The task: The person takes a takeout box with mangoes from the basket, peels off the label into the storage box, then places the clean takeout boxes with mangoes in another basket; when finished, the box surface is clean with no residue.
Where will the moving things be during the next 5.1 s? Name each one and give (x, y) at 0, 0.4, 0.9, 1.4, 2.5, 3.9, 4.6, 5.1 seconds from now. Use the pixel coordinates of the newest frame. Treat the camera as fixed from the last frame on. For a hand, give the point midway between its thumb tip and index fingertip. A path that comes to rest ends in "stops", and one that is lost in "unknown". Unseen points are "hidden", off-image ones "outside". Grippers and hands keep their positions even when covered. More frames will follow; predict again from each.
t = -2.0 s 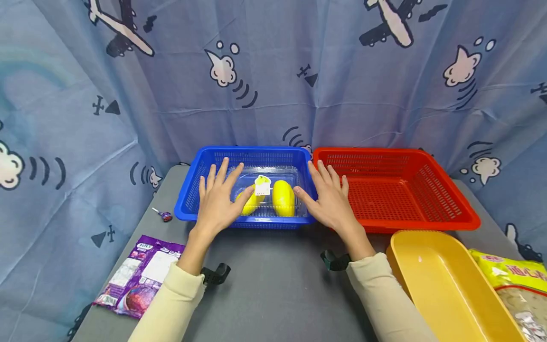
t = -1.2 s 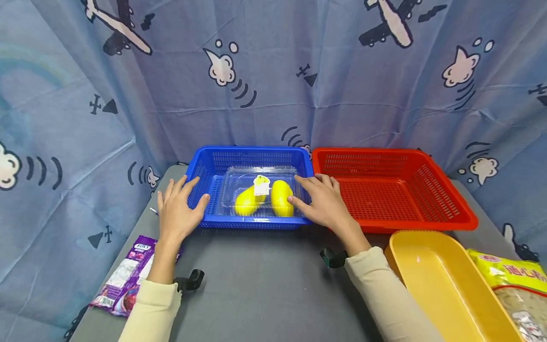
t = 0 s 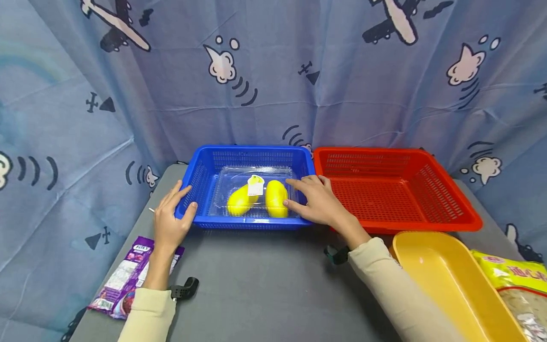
clear plastic takeout box with two mangoes: (255, 193) (256, 192) (251, 189) (257, 184) (252, 189) (277, 280) (303, 281) (313, 284)
white and yellow sticker label: (256, 185) (256, 185) (249, 181) (254, 179) (249, 178) (275, 269) (302, 270) (313, 273)
right hand: (295, 191) (292, 185) (288, 181) (292, 175) (305, 179) (322, 267) (348, 273) (360, 278)

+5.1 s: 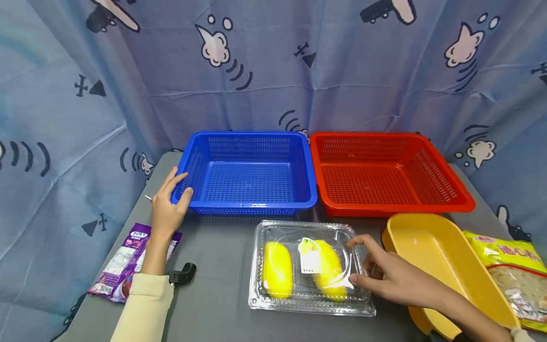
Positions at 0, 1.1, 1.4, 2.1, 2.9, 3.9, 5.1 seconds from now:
white and yellow sticker label: (309, 256) (311, 257) (311, 257) (311, 257) (310, 257) (313, 260) (337, 263)
left hand: (199, 181) (204, 179) (238, 188) (294, 242) (296, 243) unknown
right hand: (356, 261) (348, 232) (327, 237) (315, 246) (317, 247) (326, 251) (343, 247)

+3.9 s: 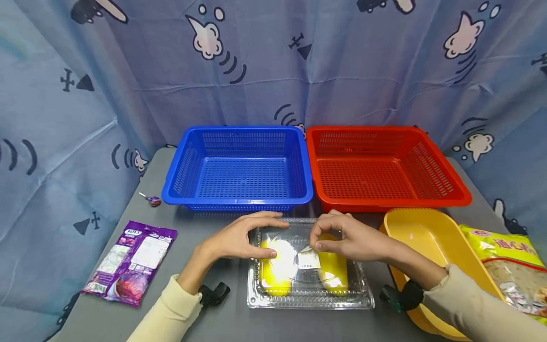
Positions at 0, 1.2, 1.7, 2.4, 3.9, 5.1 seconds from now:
white and yellow sticker label: (309, 257) (332, 260) (342, 215) (393, 204) (406, 241) (405, 242)
right hand: (322, 248) (338, 244) (349, 205) (400, 198) (417, 239) (415, 239)

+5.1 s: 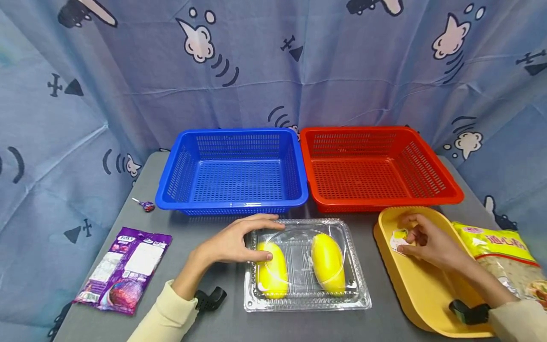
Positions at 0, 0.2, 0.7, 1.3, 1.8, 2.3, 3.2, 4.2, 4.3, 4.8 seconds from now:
clear plastic takeout box with two mangoes: hidden (305, 264) (305, 264) (304, 266) (306, 266) (304, 268) (308, 279) (359, 156) (363, 154) (368, 154)
right hand: (409, 237) (408, 241) (409, 241) (415, 232) (436, 185) (443, 181) stops

